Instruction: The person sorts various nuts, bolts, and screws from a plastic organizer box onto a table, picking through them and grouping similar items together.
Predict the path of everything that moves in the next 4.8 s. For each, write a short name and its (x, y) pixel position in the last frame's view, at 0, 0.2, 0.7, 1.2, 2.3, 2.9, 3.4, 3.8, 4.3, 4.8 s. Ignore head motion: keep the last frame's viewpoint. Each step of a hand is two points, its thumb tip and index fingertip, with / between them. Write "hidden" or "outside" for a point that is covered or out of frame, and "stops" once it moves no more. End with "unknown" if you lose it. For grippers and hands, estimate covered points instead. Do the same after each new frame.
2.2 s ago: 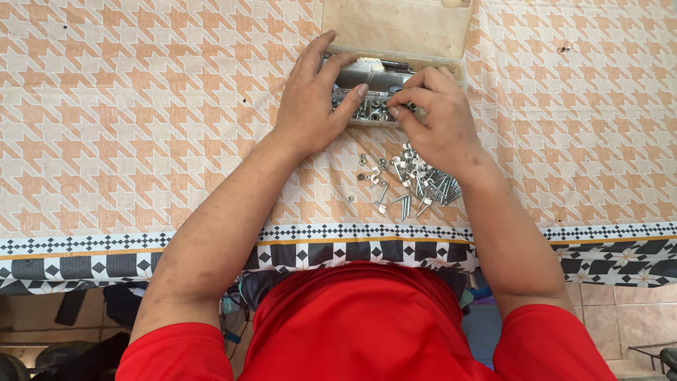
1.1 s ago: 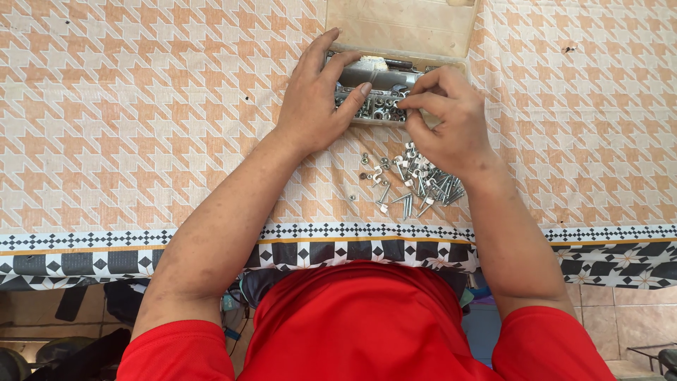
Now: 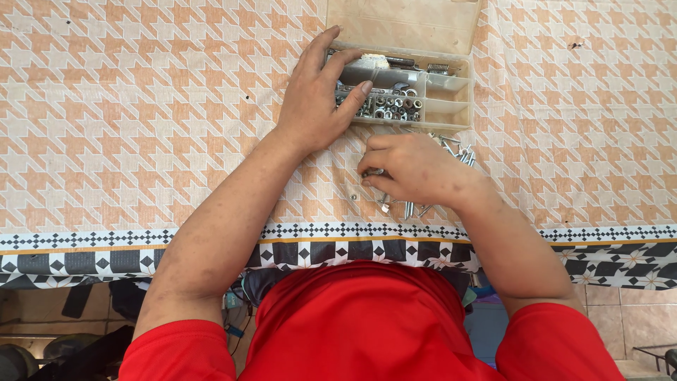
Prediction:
dark hex nut: (364, 176) (363, 171) (426, 83) (410, 90) (409, 94) (385, 106) (381, 106) (387, 110) hidden hidden
right hand: (370, 183)/(364, 173) (367, 178)/(367, 169) (428, 92)/(429, 76) (418, 96)/(413, 82) (416, 99)/(415, 80) (386, 110)/(386, 98) (382, 113)/(386, 96) (404, 113)/(390, 108) (410, 103)/(398, 97) (390, 170)/(376, 158)

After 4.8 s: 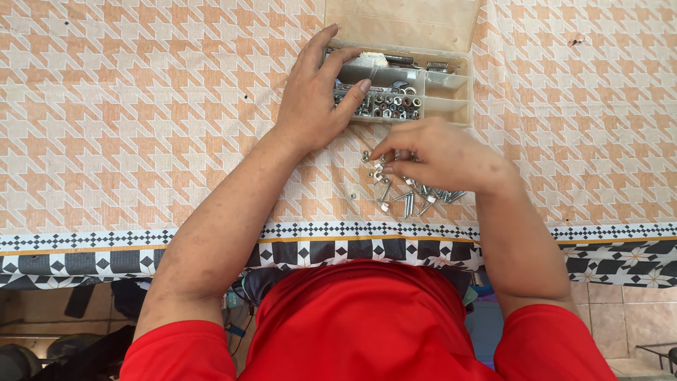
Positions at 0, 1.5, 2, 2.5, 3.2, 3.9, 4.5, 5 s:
steel hex nut: (366, 159) (416, 90) (422, 87) (403, 98) (380, 110) stops
right hand: (390, 169)/(376, 156) (425, 93)/(425, 85) (431, 92)/(425, 79) (405, 102)/(404, 93) (385, 113)/(381, 104) (391, 121)/(378, 106) (389, 128)/(382, 121) (392, 158)/(388, 153)

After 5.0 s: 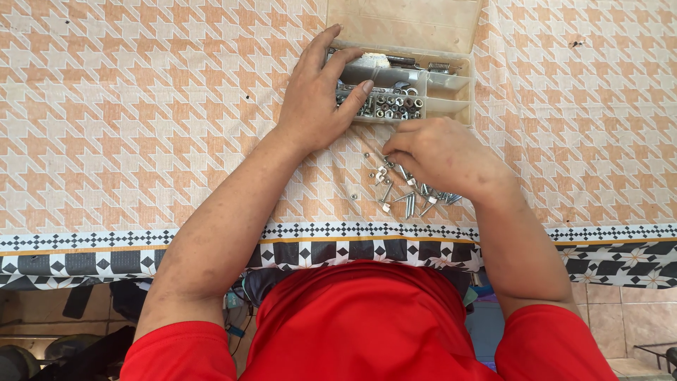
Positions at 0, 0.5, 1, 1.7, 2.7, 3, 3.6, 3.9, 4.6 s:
silver lock nut: (386, 158) (386, 160) (409, 104) (386, 96) (382, 97) stops
silver lock nut: (390, 164) (390, 164) (390, 164) (390, 164) (390, 164) (390, 164) (393, 164) (393, 160) (397, 111)
right hand: (394, 158)/(389, 153) (391, 161)/(390, 154) (414, 109)/(411, 99) (392, 96)/(390, 91) (402, 108)/(387, 98) (390, 121)/(386, 114) (401, 167)/(397, 161) (398, 166)/(399, 154) (405, 110)/(397, 105)

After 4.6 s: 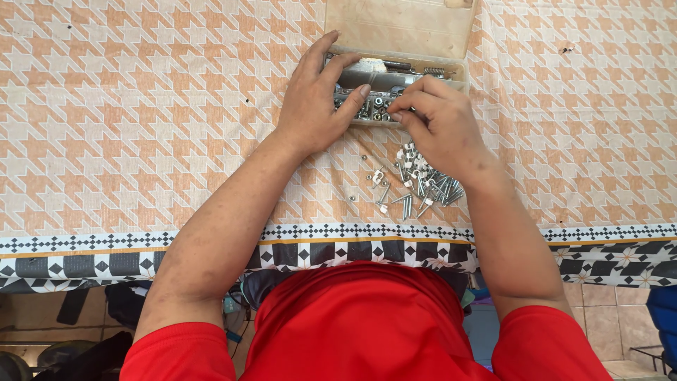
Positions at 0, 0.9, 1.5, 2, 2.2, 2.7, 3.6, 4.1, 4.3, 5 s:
small silver nut: (352, 198) (352, 198) (352, 198) (350, 200) (353, 195) (405, 115) (379, 110) (379, 109) (380, 114) (379, 117)
right hand: (401, 114)/(393, 109) (398, 121)/(389, 115) (376, 176)/(369, 168) (357, 205)/(354, 199) (361, 200)/(356, 191) (408, 119)/(407, 110) (385, 112)/(380, 104) (388, 114)/(381, 105) (391, 117)/(381, 112) (397, 122)/(384, 118)

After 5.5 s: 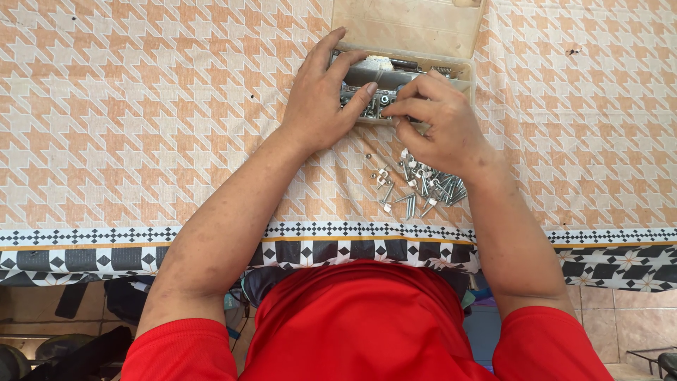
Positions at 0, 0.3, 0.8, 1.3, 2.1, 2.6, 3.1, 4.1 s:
small steel nut: hidden hidden (403, 158) (402, 161) (387, 139) (382, 133) (394, 114) (396, 117)
left hand: (369, 88)/(361, 53) (370, 88)/(361, 53) (369, 88)/(359, 53) (368, 89)/(360, 52) (369, 89)/(359, 53) (365, 88)/(356, 54) (370, 91)/(357, 51) (390, 132)/(396, 112)
right hand: (402, 120)/(389, 114) (405, 123)/(386, 116) (422, 128)/(416, 118) (408, 165)/(404, 159) (408, 144)/(386, 131) (397, 134)/(385, 125) (407, 117)/(396, 110) (401, 121)/(398, 110)

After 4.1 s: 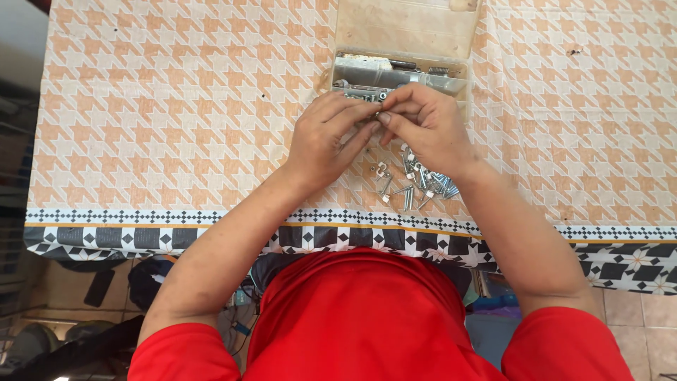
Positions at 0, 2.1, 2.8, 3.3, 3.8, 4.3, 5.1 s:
small steel nut: (379, 112) (390, 96) (409, 92) (406, 101) (386, 108) (381, 114) (383, 114)
left hand: (373, 126)/(375, 107) (369, 133)/(355, 77) (368, 132)/(359, 68) stops
right hand: (386, 117)/(383, 107) (401, 100)/(392, 91) (418, 97)/(414, 91) (414, 106)/(410, 96) (393, 110)/(390, 105) (388, 117)/(385, 112) (394, 116)/(385, 111)

